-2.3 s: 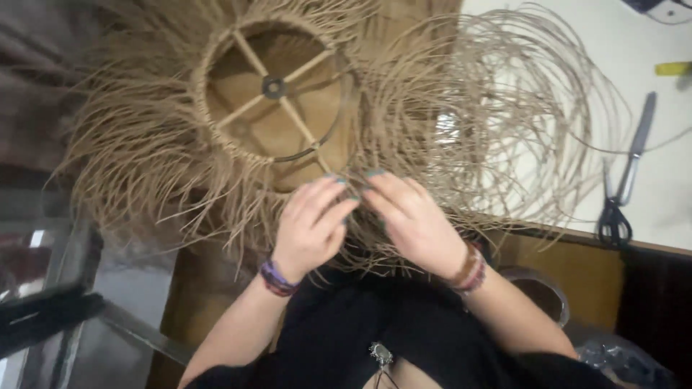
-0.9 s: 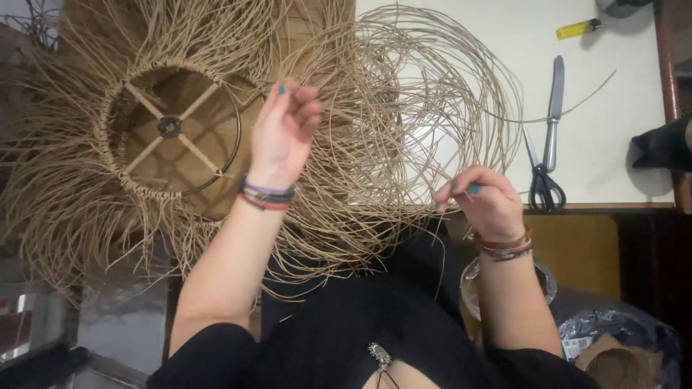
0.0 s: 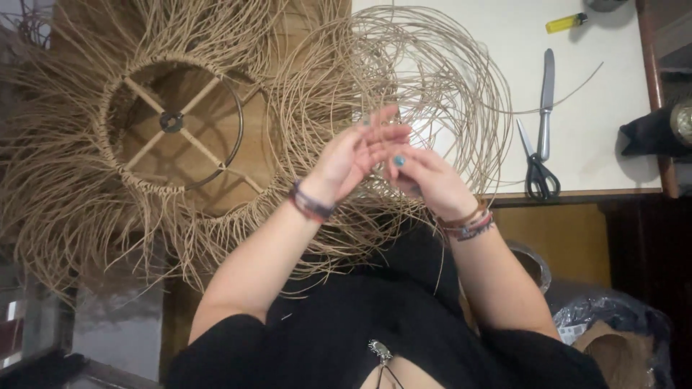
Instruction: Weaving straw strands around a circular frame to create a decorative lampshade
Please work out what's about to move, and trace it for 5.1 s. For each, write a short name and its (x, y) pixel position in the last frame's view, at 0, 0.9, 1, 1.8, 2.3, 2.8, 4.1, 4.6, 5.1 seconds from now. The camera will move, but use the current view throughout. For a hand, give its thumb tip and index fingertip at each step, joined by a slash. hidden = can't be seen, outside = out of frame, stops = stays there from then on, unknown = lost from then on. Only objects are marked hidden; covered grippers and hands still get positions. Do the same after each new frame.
tan straw strand: (391, 151) (371, 122) (365, 119) (406, 271) (358, 331) (344, 333) (321, 228) (263, 261) (234, 269)
left hand: (371, 126)/(394, 108) (302, 126)/(312, 103) (280, 136)/(283, 109) (349, 198)/(364, 172) (256, 167)/(281, 168) (322, 198)/(338, 181) (265, 252)/(278, 244) (177, 307)/(192, 302) (127, 288)/(126, 261)
right hand: (396, 155)/(390, 173) (436, 140)/(429, 160) (450, 128)/(440, 141) (373, 185)/(374, 209) (420, 223)/(417, 243) (342, 213)/(334, 207) (371, 217)/(371, 228) (333, 233)/(335, 240) (278, 224)/(265, 233)

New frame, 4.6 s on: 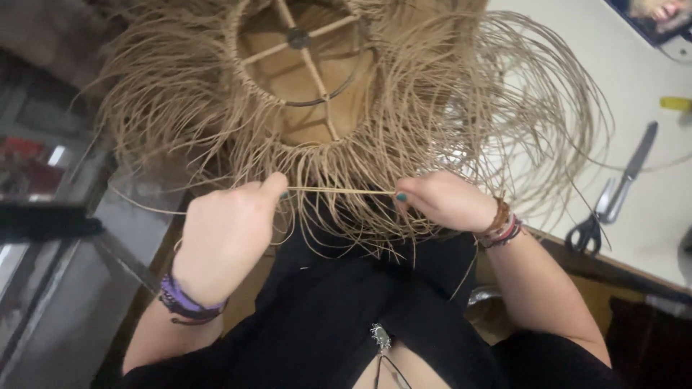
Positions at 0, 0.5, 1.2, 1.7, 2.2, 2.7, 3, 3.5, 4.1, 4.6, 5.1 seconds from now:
tan straw strand: (341, 191) (308, 190) (305, 117) (319, 124) (301, 120) (306, 147) (296, 150) (298, 112) (291, 99) (287, 123) (279, 120)
left hand: (264, 194)/(274, 197) (225, 160)/(232, 137) (308, 125)/(305, 122) (308, 105)/(313, 110) (210, 66)/(241, 29) (279, 168)/(289, 156) (264, 202)/(256, 141) (294, 93)/(296, 91) (259, 36)/(270, 48) (267, 131)/(287, 133) (266, 140)/(275, 149)
right hand: (404, 196)/(401, 204) (365, 166)/(350, 168) (308, 107)/(304, 67) (331, 137)/(330, 134) (323, 135)/(319, 137) (320, 130)/(313, 136) (307, 131)/(302, 138) (310, 120)/(308, 121) (313, 135)/(317, 139) (294, 174)/(283, 174) (294, 107)/(296, 102)

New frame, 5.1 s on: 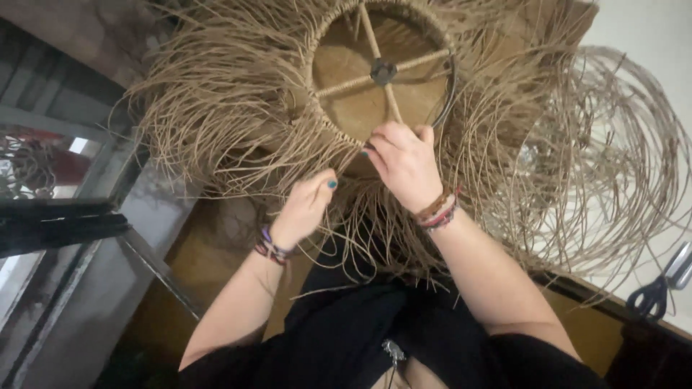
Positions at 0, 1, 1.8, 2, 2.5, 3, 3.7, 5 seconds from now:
tan straw strand: hidden (598, 195) (608, 174) (593, 160) (579, 172) (570, 223) (526, 353) (533, 367)
left hand: (331, 180)/(338, 187) (482, 220)/(492, 218) (596, 89)/(611, 84) (537, 56)/(567, 46) (502, 125)/(523, 131) (546, 275)/(558, 285) (515, 178)/(543, 190) (553, 249)/(574, 265)
right hand: (368, 150)/(371, 143) (599, 200)/(601, 193) (621, 231)/(610, 229) (645, 250)/(618, 248) (645, 219)/(625, 225) (617, 145)/(603, 143) (660, 233)/(630, 233) (540, 282)/(518, 279)

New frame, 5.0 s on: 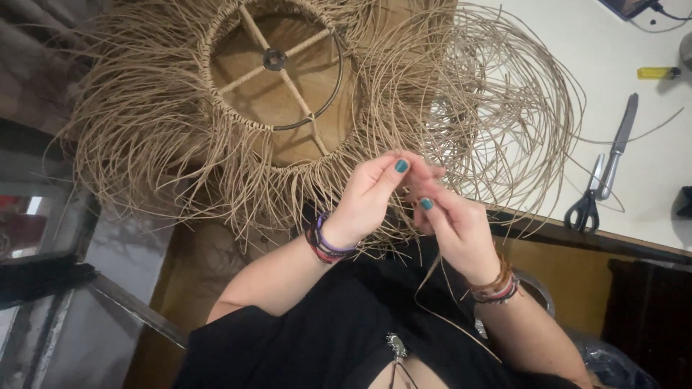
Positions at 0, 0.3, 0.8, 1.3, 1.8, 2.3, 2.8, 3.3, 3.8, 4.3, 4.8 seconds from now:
tan straw strand: (430, 270) (382, 197) (381, 224) (347, 193) (321, 200) (296, 136) (290, 134) (316, 148) (298, 148) (299, 163) (293, 141)
left hand: (412, 159)/(437, 171) (306, 132)/(326, 137) (379, 232)/(379, 176) (284, 198)/(291, 199) (252, 213)/(270, 214) (293, 168)/(290, 147) (300, 145)/(289, 146) (306, 154)/(313, 152) (248, 124)/(244, 59) (216, 202)/(218, 199) (283, 130)/(279, 118)
right hand: (427, 198)/(411, 202) (430, 216)/(419, 213) (383, 215)/(373, 211) (405, 189)/(407, 204) (385, 196)/(374, 200) (299, 108)/(293, 100) (289, 117)/(286, 116) (333, 167)/(321, 156) (317, 155)/(311, 154) (312, 151)/(302, 158) (304, 144)/(299, 143)

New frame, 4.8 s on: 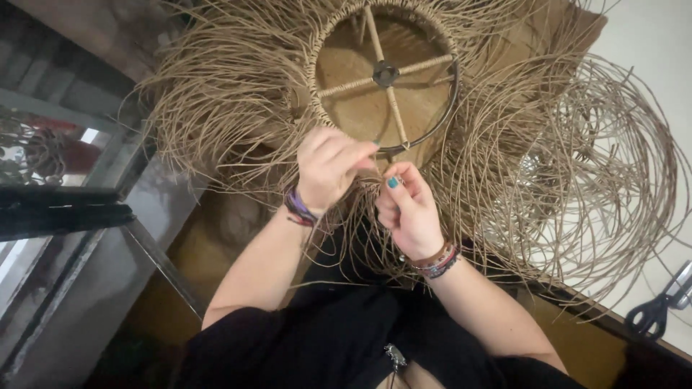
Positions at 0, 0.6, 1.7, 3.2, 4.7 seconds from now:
tan straw strand: (383, 173) (373, 151) (335, 173) hidden hidden
tan straw strand: hidden hidden hidden (588, 179) (534, 159)
left hand: (378, 161)/(376, 146) (348, 83)/(360, 88) (311, 199)/(319, 197) (565, 130)/(575, 134) (412, 117)/(423, 87)
right hand: (392, 178)/(386, 176) (386, 191)/(383, 195) (366, 150)/(366, 142) (620, 219)/(616, 212) (638, 204)/(624, 191)

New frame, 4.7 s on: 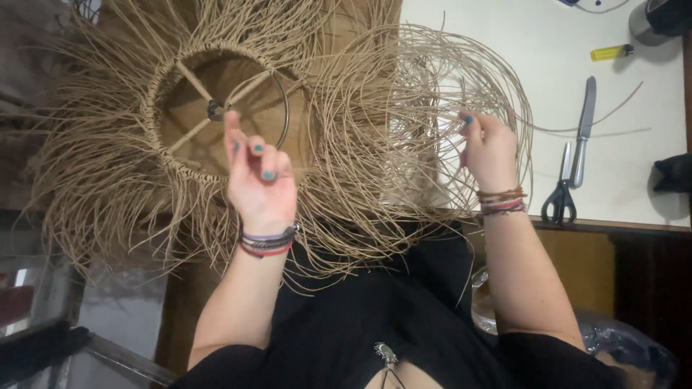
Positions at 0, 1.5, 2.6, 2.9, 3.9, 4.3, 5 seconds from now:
tan straw strand: (362, 124) (386, 202) (304, 254) (303, 238) (362, 286) (267, 154) (244, 227)
left hand: (236, 137)/(232, 109) (388, 235)/(404, 233) (315, 132)/(322, 118) (323, 119)/(321, 96) (345, 96)/(356, 54) (273, 61)/(286, 77) (201, 173)/(217, 138)
right hand: (470, 120)/(459, 115) (382, 175)/(366, 155) (495, 208)/(459, 184) (522, 186)/(511, 168) (505, 192)/(479, 194) (518, 207)/(493, 204) (446, 183)/(430, 169)

